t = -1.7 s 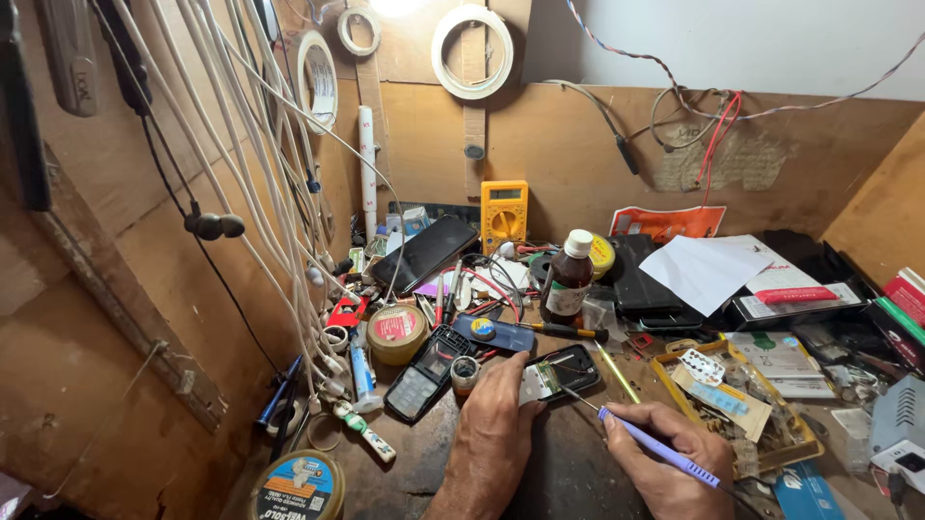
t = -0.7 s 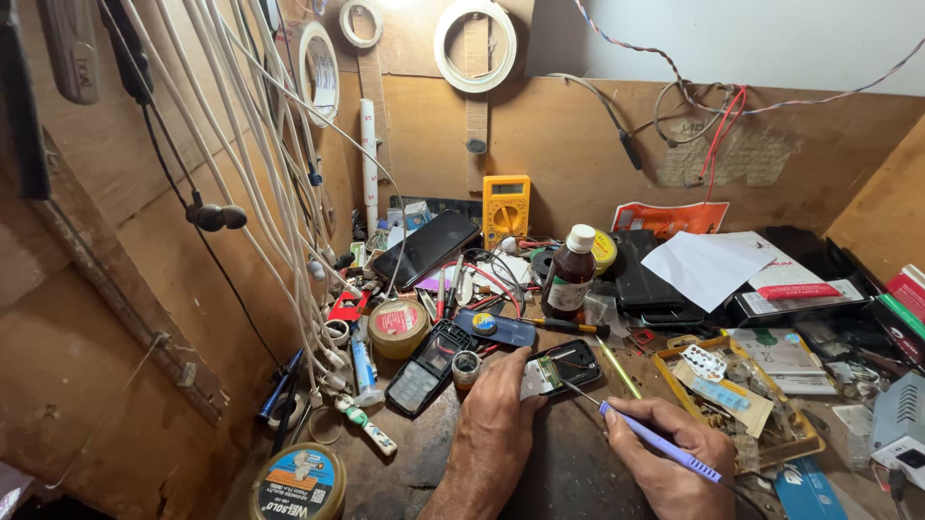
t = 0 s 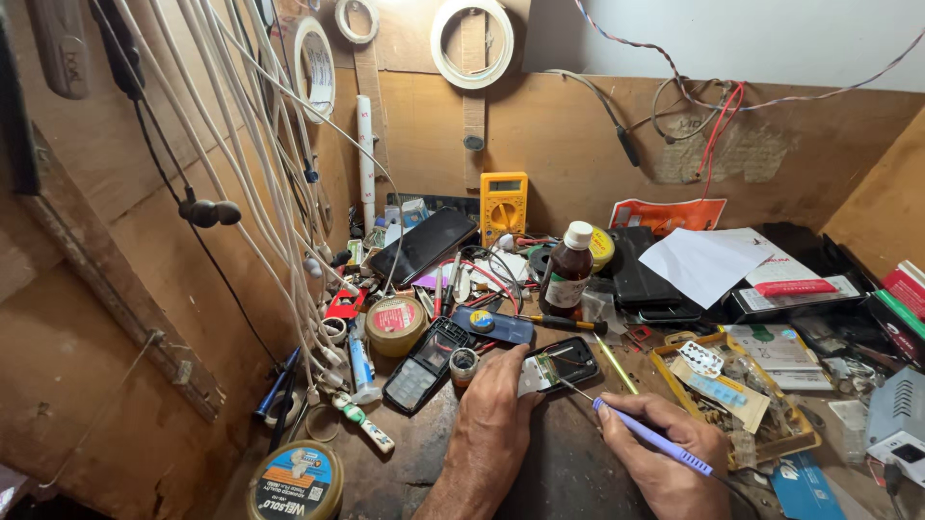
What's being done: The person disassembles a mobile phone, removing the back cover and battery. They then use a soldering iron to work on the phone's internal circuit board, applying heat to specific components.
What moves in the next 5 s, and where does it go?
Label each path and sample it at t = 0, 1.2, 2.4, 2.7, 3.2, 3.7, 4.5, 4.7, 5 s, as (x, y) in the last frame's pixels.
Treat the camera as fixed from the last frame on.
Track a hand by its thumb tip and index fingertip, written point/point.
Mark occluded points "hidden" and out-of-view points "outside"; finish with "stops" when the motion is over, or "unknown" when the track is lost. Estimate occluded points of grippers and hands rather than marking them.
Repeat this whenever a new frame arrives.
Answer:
purple soldering iron: (642, 432) (641, 429) (638, 426) (639, 427) (638, 426) (639, 425) (646, 420) (640, 395) (642, 404)
right hand: (606, 420)/(606, 400) (604, 417)/(604, 397) (603, 414)/(602, 393) (602, 414)/(601, 392) (602, 413)/(601, 391) (603, 413)/(602, 389) (609, 402)/(609, 380) (608, 386)/(607, 364) (605, 392)/(606, 377)

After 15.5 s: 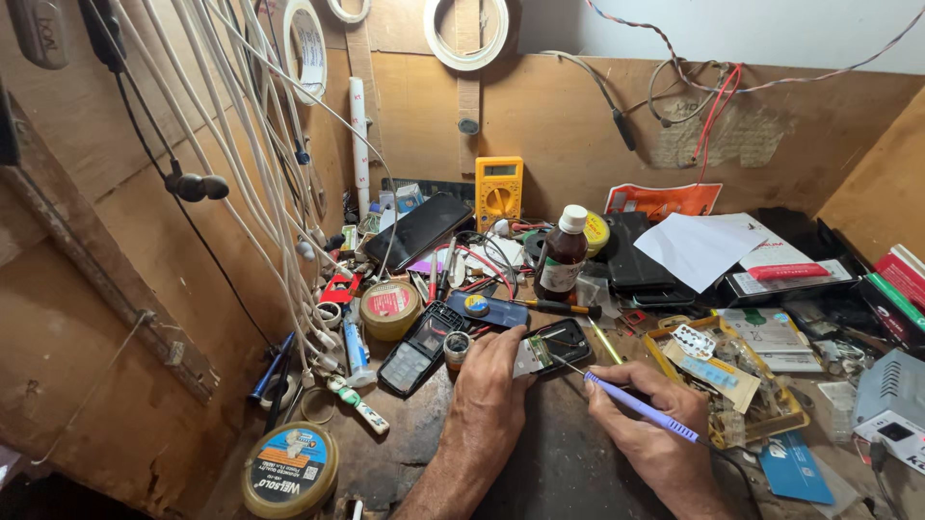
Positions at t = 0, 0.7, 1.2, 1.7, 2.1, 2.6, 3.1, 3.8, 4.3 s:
purple soldering iron: (630, 402) (627, 400) (628, 400) (625, 401) (630, 400) (657, 411) (631, 403) (620, 405) (621, 405)
right hand: (589, 389)/(595, 372) (587, 388)/(593, 371) (589, 389)/(594, 372) (586, 389)/(590, 372) (591, 387)/(596, 370) (626, 390)/(629, 368) (601, 391)/(602, 369) (586, 394)/(588, 376) (587, 392)/(591, 377)

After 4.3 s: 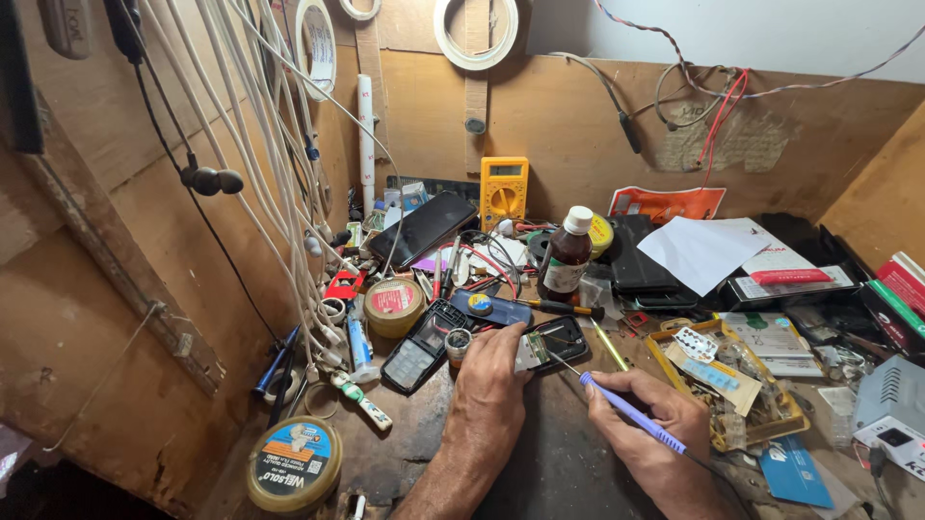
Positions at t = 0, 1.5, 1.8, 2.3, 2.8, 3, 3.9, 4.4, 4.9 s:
purple soldering iron: (624, 407) (624, 406) (624, 406) (622, 406) (623, 405) (618, 396) (619, 387) (613, 387) (610, 387)
left hand: (521, 378)/(520, 324) (520, 377)/(518, 324) (519, 377)/(519, 324) (519, 375)/(519, 325) (518, 376)/(518, 325) (520, 374)/(517, 325) (593, 373)/(589, 372) (602, 375)/(597, 369) (616, 382)/(610, 367)
right hand: (590, 394)/(594, 379) (590, 393)/(593, 377) (590, 392)/(592, 377) (589, 395)/(591, 379) (593, 391)/(595, 373) (588, 382)/(589, 364) (585, 372)/(592, 361) stops

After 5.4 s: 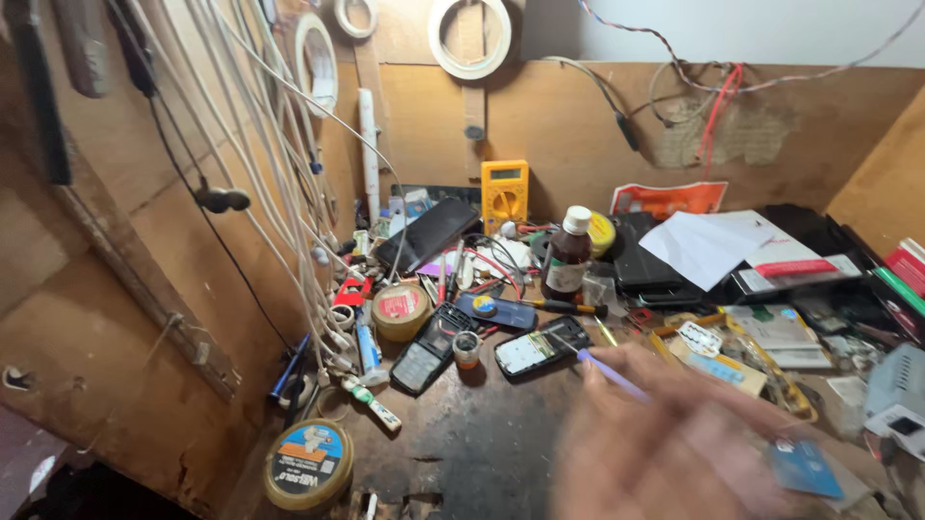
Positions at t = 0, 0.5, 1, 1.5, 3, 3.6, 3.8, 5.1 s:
purple soldering iron: (614, 377) (627, 382) (629, 379) (642, 380) (644, 392) stops
opened black phone with exposed circuit board: (542, 350) (553, 346) (560, 339) (564, 343) stops
left hand: (608, 357)/(614, 335) (548, 371)/(538, 328) (557, 370)/(548, 314) (559, 364)/(546, 315) (553, 368)/(540, 311) stops
right hand: (590, 369)/(599, 358) (594, 367)/(599, 349) (596, 365)/(603, 351) (605, 360)/(611, 354) (610, 374)/(616, 367) stops

